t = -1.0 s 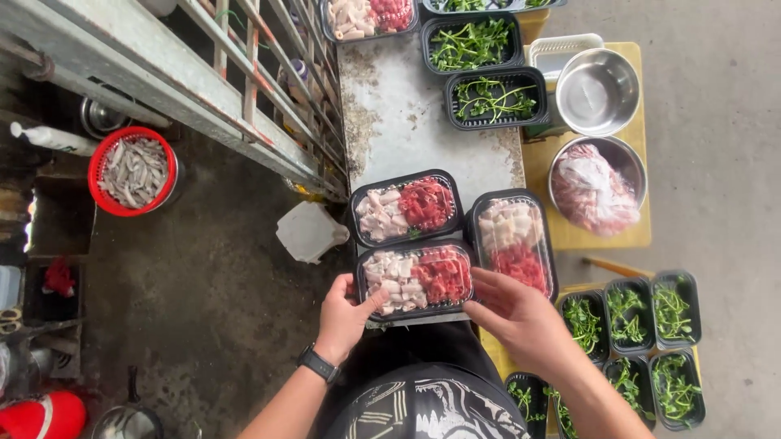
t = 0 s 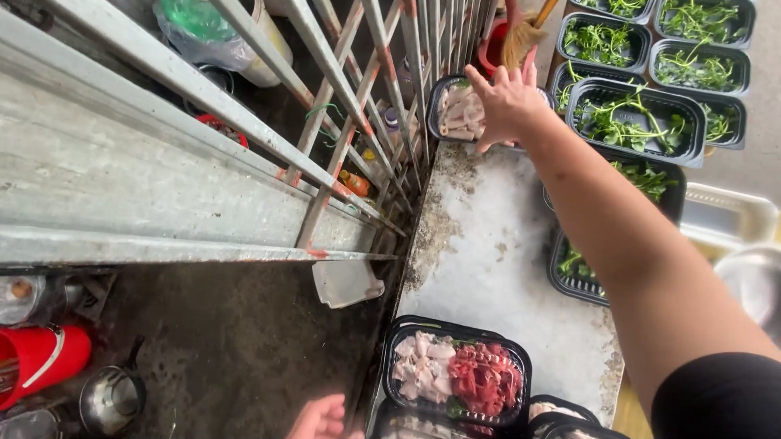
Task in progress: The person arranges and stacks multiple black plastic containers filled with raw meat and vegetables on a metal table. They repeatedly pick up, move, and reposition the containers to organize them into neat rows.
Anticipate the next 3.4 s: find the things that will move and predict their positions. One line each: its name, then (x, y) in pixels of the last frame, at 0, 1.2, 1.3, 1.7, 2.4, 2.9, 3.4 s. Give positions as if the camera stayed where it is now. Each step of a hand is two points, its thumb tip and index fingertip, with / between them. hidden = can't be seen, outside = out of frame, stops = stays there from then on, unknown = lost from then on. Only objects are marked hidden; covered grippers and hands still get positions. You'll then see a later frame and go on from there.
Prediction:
black lidded container of raw meat: (486, 112) (450, 227) (450, 228) (470, 234) (476, 235) (468, 234) (449, 408)
left hand: (361, 438)/(344, 400) (409, 240)/(405, 228) (408, 242)/(405, 227) (467, 252)/(460, 205) (467, 253)/(458, 203) (447, 227)/(403, 193) (433, 368)/(390, 303)
right hand: (474, 156)/(464, 66) (460, 255)/(455, 202) (460, 256)/(455, 204) (471, 257)/(472, 215) (511, 267)/(520, 251) (518, 212)/(523, 228) (525, 363)/(552, 332)

